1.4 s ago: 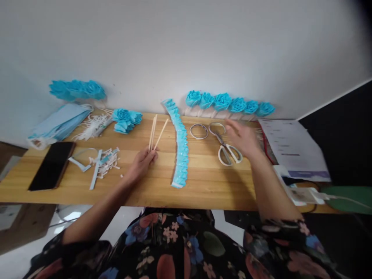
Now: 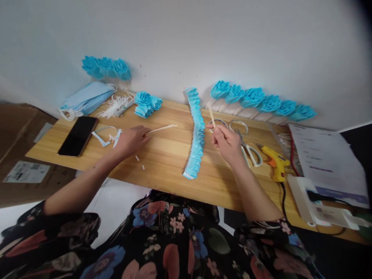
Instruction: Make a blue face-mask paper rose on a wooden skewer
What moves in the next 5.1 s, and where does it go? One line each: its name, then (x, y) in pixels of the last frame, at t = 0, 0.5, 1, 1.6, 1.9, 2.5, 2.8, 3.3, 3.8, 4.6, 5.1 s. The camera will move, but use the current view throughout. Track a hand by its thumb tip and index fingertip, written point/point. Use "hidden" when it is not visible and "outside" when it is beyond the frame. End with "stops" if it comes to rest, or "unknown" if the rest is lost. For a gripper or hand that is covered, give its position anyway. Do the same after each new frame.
white-handled scissors: (249, 151) (249, 151) (249, 151) (249, 151) (249, 151) (249, 151) (249, 151) (249, 151) (243, 150) (236, 175) (236, 175)
thin pale tape roll: (238, 127) (238, 127) (238, 127) (238, 127) (238, 127) (238, 127) (238, 127) (238, 127) (238, 127) (242, 126) (267, 135)
wooden skewer: (213, 120) (202, 135) (196, 137) (196, 136) (196, 136) (194, 135) (191, 141) (191, 140) stops
pair of wooden skewers: (158, 129) (152, 134) (152, 134) (157, 133) (162, 133) (171, 132) (168, 128) stops
left hand: (148, 136)/(150, 134) (148, 161)/(147, 146) (130, 139)/(131, 128) (146, 134)/(146, 135) (127, 112)/(133, 117) (164, 137)/(163, 131) (186, 141)/(189, 133) (182, 139)/(182, 138) stops
right hand: (213, 128)/(204, 128) (204, 141)/(199, 140) (203, 143)/(196, 138) (204, 142)/(198, 139) (204, 141)/(198, 138) (204, 139)/(201, 137) (200, 142)/(195, 142) (251, 153)/(253, 147) (248, 164)/(251, 153) (248, 133)/(243, 135) (225, 136)/(221, 131)

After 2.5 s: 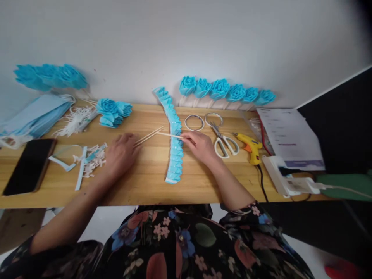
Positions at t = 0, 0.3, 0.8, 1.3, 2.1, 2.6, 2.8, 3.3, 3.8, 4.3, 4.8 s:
white-handled scissors: (222, 140) (222, 140) (222, 140) (222, 142) (219, 167) (219, 167) (219, 167) (219, 167) (219, 167) (216, 164) (223, 161)
thin white tape roll: (194, 122) (194, 122) (194, 122) (194, 122) (194, 122) (194, 122) (199, 123) (221, 123) stops
thin pale tape roll: (213, 119) (213, 119) (213, 119) (213, 119) (216, 118) (239, 123) stops
wooden skewer: (173, 136) (171, 142) (172, 140) (172, 139) (172, 140) (172, 138) (172, 137) (175, 138) (176, 139) (140, 147) (140, 142)
pair of wooden skewers: (146, 137) (141, 135) (141, 135) (141, 135) (141, 135) (141, 135) (141, 135) (141, 135) (141, 135) (148, 131) (132, 149)
left hand: (140, 144)/(139, 138) (161, 145)/(164, 136) (159, 143)/(160, 141) (160, 143)/(161, 141) (159, 144)/(160, 142) (158, 143)/(159, 140) (158, 142)/(159, 140) (159, 142)/(161, 140) (161, 143)/(163, 141) (142, 138)/(135, 126) (130, 145)/(125, 145)
right hand: (182, 139)/(179, 137) (177, 143)/(174, 143) (228, 143)/(230, 137) (227, 154)/(229, 143) (223, 123)/(220, 126) (202, 131)/(199, 127) (202, 130)/(202, 130) (216, 126)/(213, 124) (198, 139)/(191, 136) (222, 170)/(219, 161) (227, 169)/(225, 159)

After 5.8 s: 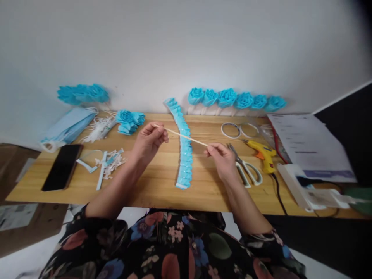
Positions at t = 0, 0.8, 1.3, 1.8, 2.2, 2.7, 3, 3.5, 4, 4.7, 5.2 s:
wooden skewer: (183, 136) (178, 143) (176, 128) (170, 167) (153, 162) (155, 174) stops
left hand: (166, 128)/(161, 127) (149, 115)/(156, 134) (189, 143)/(193, 148) (157, 169)/(162, 168) (146, 166)/(149, 165) (169, 175)/(172, 172) (189, 185)/(190, 185) (190, 179)/(190, 180) (190, 181)/(188, 184) stops
right hand: (207, 146)/(206, 147) (198, 154)/(196, 154) (197, 157)/(195, 158) (195, 181)/(195, 185) (192, 181)/(191, 184) (197, 177)/(198, 172) (197, 177)/(195, 173) (199, 176)/(194, 174) (194, 181)/(192, 172) stops

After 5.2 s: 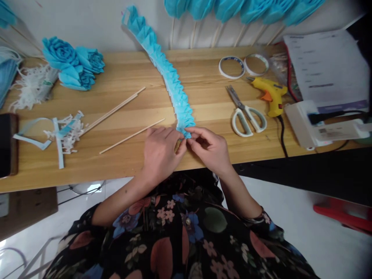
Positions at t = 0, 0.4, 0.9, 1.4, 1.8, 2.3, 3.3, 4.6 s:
left hand: (183, 138)/(182, 143) (184, 139)/(183, 143) (181, 138)/(182, 144) (173, 131)/(171, 127) (184, 134)/(178, 116) (187, 138)/(183, 120) (174, 136)/(175, 132) (184, 140)/(184, 144)
right hand: (188, 139)/(182, 131) (189, 140)/(182, 132) (189, 140)/(182, 132) (196, 134)/(190, 126) (195, 136)/(190, 126) (189, 137)/(187, 119) (190, 138)/(187, 123) (189, 140)/(183, 128)

